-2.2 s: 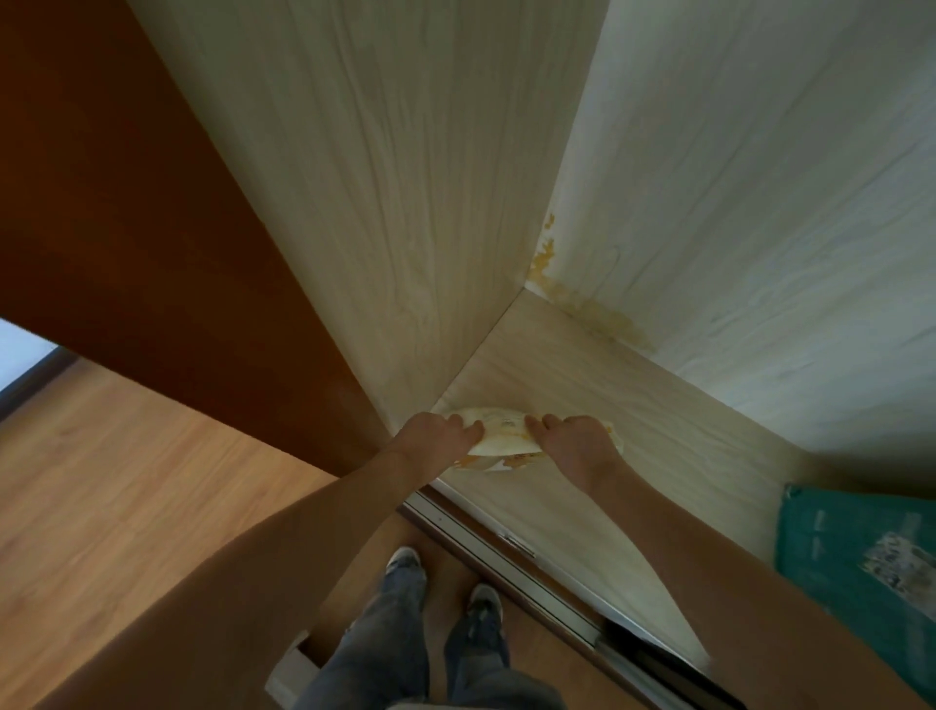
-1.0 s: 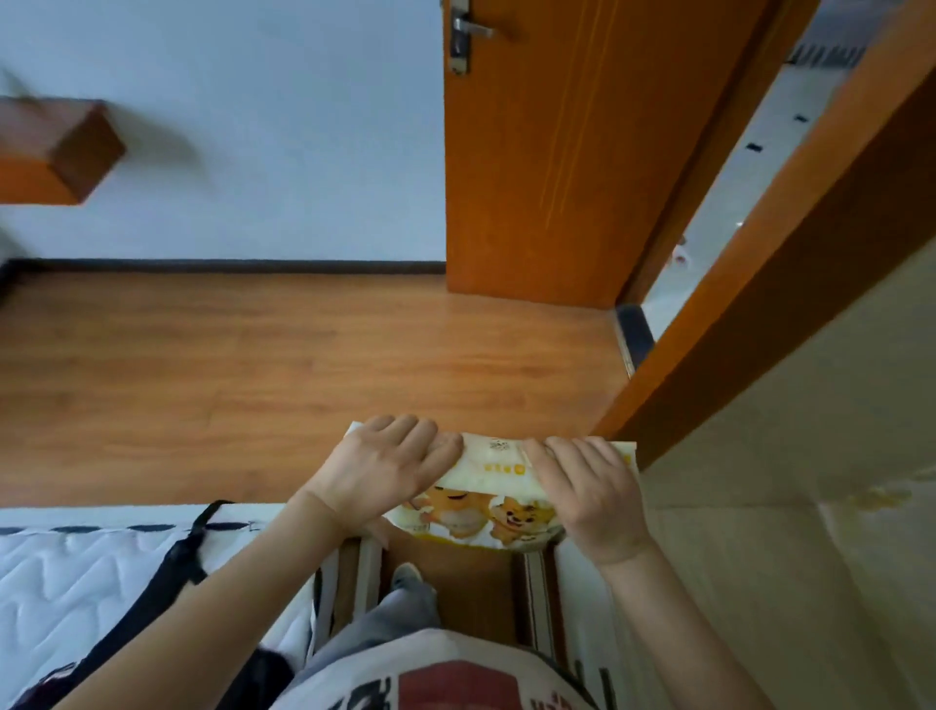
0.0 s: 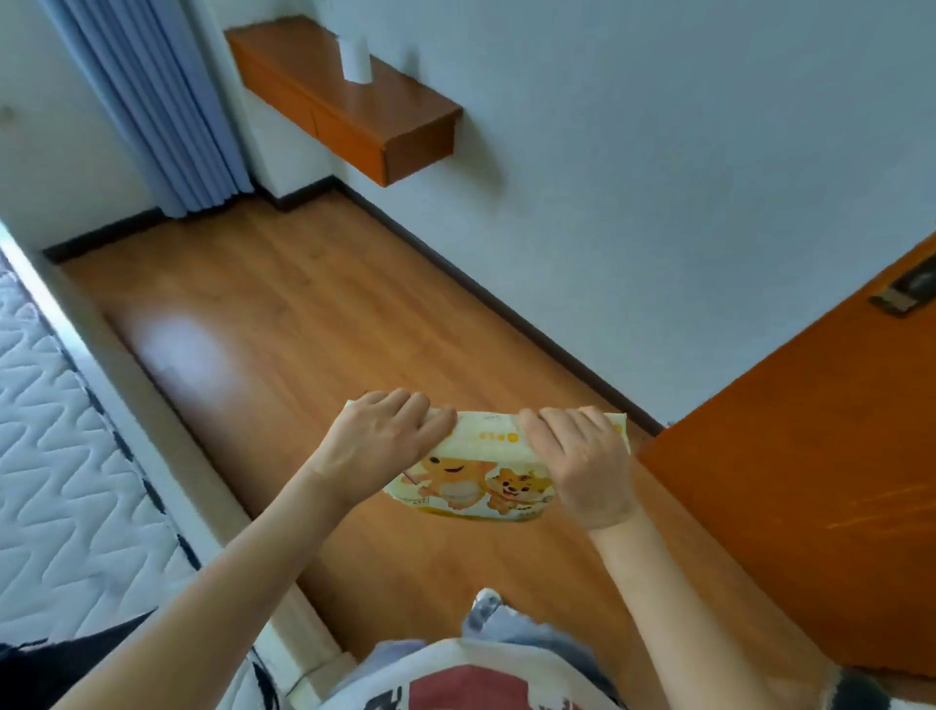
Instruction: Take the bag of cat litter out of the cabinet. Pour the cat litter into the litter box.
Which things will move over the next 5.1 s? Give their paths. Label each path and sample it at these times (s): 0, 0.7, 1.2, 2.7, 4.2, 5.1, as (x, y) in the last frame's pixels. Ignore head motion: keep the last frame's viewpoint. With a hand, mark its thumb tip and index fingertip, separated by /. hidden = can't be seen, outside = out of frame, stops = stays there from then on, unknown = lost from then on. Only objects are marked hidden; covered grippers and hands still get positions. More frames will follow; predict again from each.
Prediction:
cream and yellow cat litter bag: (480, 467) (308, 239) (202, 143) outside outside outside
left hand: (409, 421)/(429, 417) (240, 232)/(260, 207) (138, 138)/(152, 121) outside outside outside
right hand: (522, 420)/(531, 414) (328, 201)/(329, 181) (222, 118)/(209, 95) outside outside outside

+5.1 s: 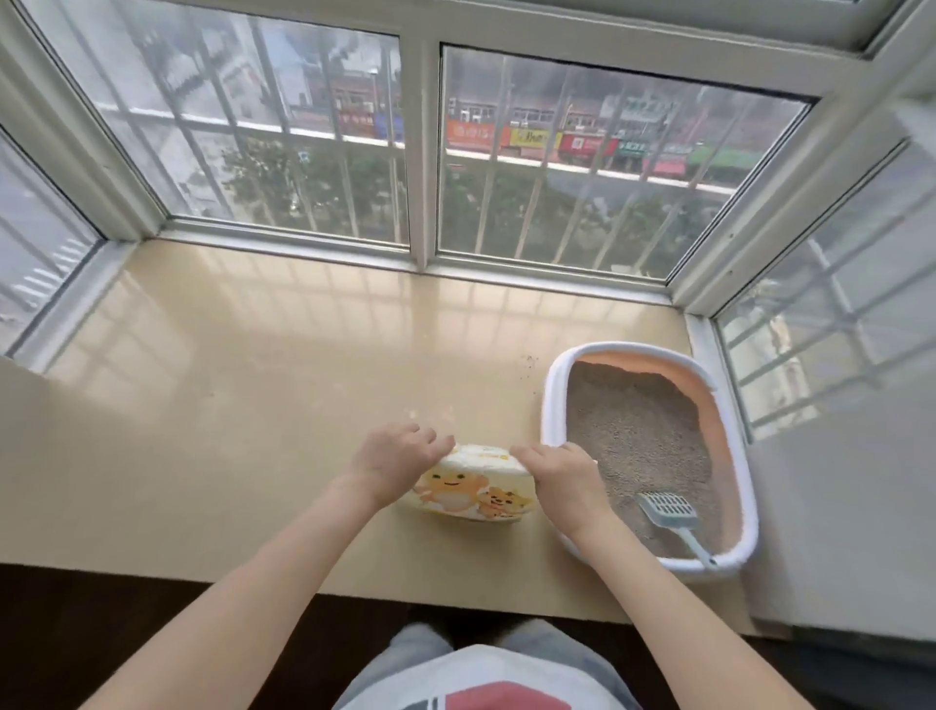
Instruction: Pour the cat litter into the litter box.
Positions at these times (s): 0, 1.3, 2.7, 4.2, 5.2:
cream and yellow cat litter bag: (474, 483) (483, 473) (464, 479) (558, 445) (588, 445)
left hand: (372, 498)/(417, 470) (456, 390)/(453, 368) (372, 438)/(371, 387) (460, 429)/(468, 427) (518, 415)/(533, 423)
right hand: (558, 486)/(523, 474) (549, 404)/(551, 420) (481, 437)/(494, 419) (592, 368)/(577, 383) (582, 405)/(571, 407)

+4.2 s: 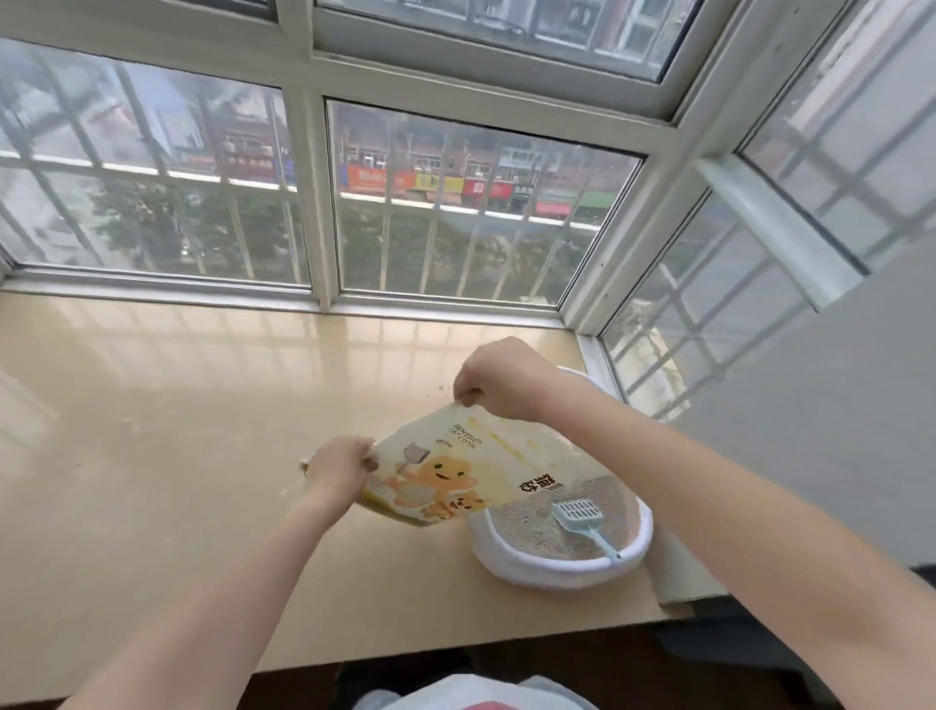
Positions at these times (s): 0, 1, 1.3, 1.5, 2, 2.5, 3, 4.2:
cream and yellow cat litter bag: (461, 464) (490, 461) (497, 450) (501, 448) (512, 455) (521, 452) (520, 446) (524, 444)
left hand: (367, 463)/(375, 459) (421, 440)/(435, 446) (416, 475)/(419, 455) (405, 467)/(402, 471) (411, 433)/(414, 445) (421, 414)/(433, 426) (428, 393)/(440, 406) (441, 375)/(464, 389)
right hand: (481, 386)/(469, 401) (481, 423)/(472, 426) (486, 414)/(473, 422) (501, 409)/(501, 423) (543, 416)/(534, 426) (571, 417)/(555, 431) (563, 418)/(553, 428) (563, 426)/(557, 435)

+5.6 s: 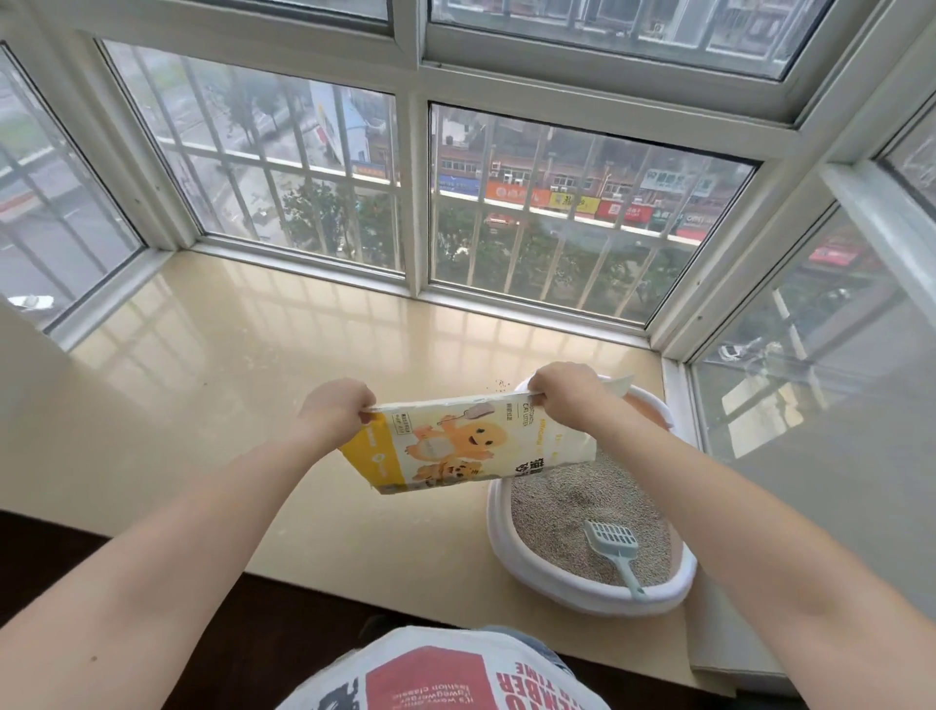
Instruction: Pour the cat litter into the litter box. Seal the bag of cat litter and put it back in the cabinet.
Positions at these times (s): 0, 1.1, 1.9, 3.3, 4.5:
cream and yellow cat litter bag: (475, 438) (508, 463) (475, 457) (434, 438) (414, 438)
left hand: (356, 413)/(353, 420) (528, 427)/(522, 438) (470, 431)/(454, 442) (449, 368)/(441, 367) (349, 384)/(336, 393)
right hand: (547, 393)/(550, 406) (542, 410)/(541, 415) (554, 413)/(564, 420) (478, 381)/(494, 383) (483, 397)/(477, 408)

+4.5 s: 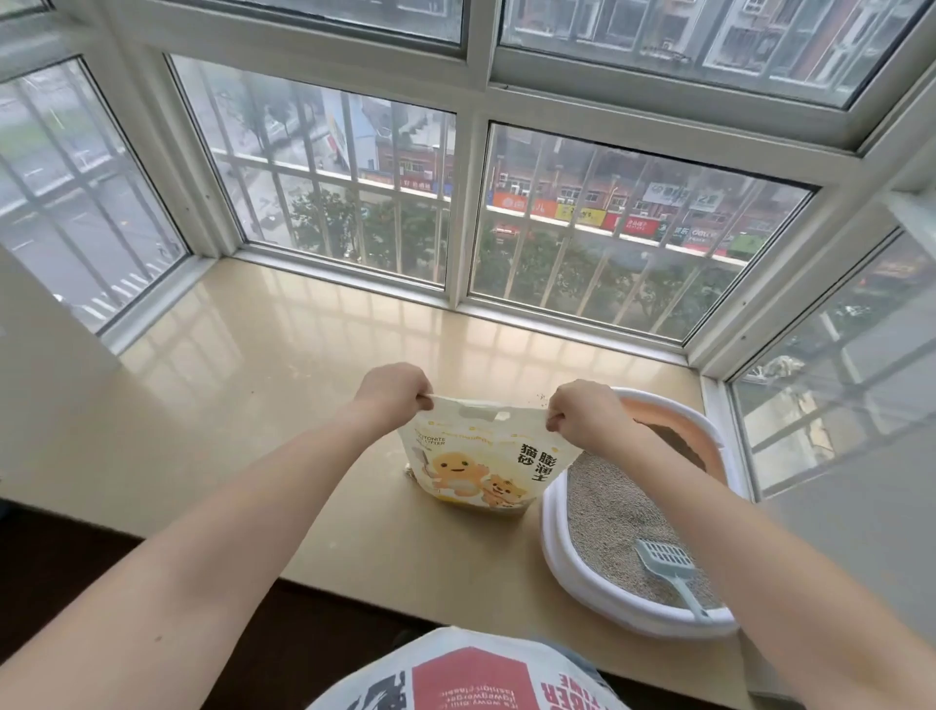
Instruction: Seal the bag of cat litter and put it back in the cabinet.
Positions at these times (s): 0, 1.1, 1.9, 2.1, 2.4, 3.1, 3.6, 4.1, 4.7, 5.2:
cream and yellow cat litter bag: (483, 454) (462, 445) (465, 436) stops
pale blue slotted litter scoop: (673, 569) (673, 569) (673, 569) (673, 569) (673, 569) (669, 545) (640, 488) (675, 564) (686, 584) (673, 549)
left hand: (428, 399)/(416, 408) (415, 381)/(401, 387) (560, 419)/(578, 370) (616, 440)/(636, 400) (655, 480)/(662, 449) (620, 492)/(619, 471) (619, 469)/(617, 452) stops
right hand: (562, 416)/(554, 426) (549, 408)/(543, 416) (584, 434)/(598, 392) (668, 456)/(680, 422) (705, 515)/(707, 488) (697, 562)/(691, 545) (656, 503)/(647, 486) (694, 578)/(683, 561) (718, 590)/(700, 580) (700, 554)/(688, 544)

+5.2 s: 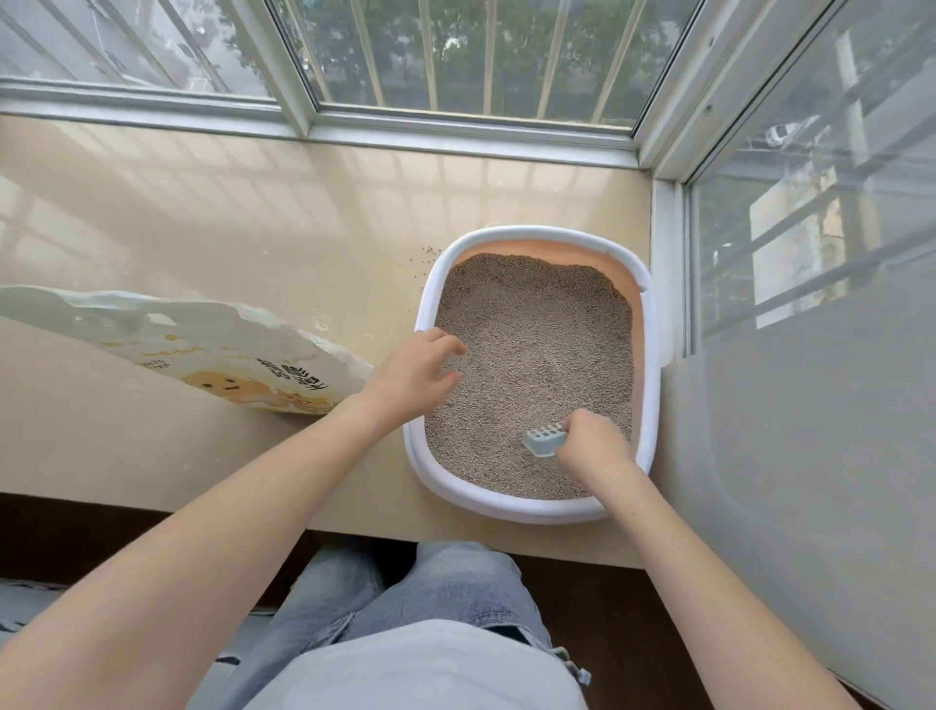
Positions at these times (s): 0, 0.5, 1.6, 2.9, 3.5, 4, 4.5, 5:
cream and yellow cat litter bag: (212, 356) (212, 356) (226, 366) (217, 375) (207, 381) (202, 369) (204, 361) (219, 365)
pale blue slotted litter scoop: (550, 439) (546, 351) (92, 226) (110, 171) (61, 390) (99, 403) (99, 403) hidden
left hand: (456, 369)/(461, 348) (467, 334)/(477, 307) (120, 363)/(110, 340) (102, 490)/(119, 494) (98, 480)/(121, 475) (90, 451)/(94, 438) outside outside
right hand: (573, 449)/(566, 433) (550, 385)/(556, 365) (133, 315)/(141, 278) (169, 260)/(175, 232) (99, 339)/(63, 352) (77, 352)/(133, 345) (185, 344)/(192, 293) (288, 311)/(277, 318)

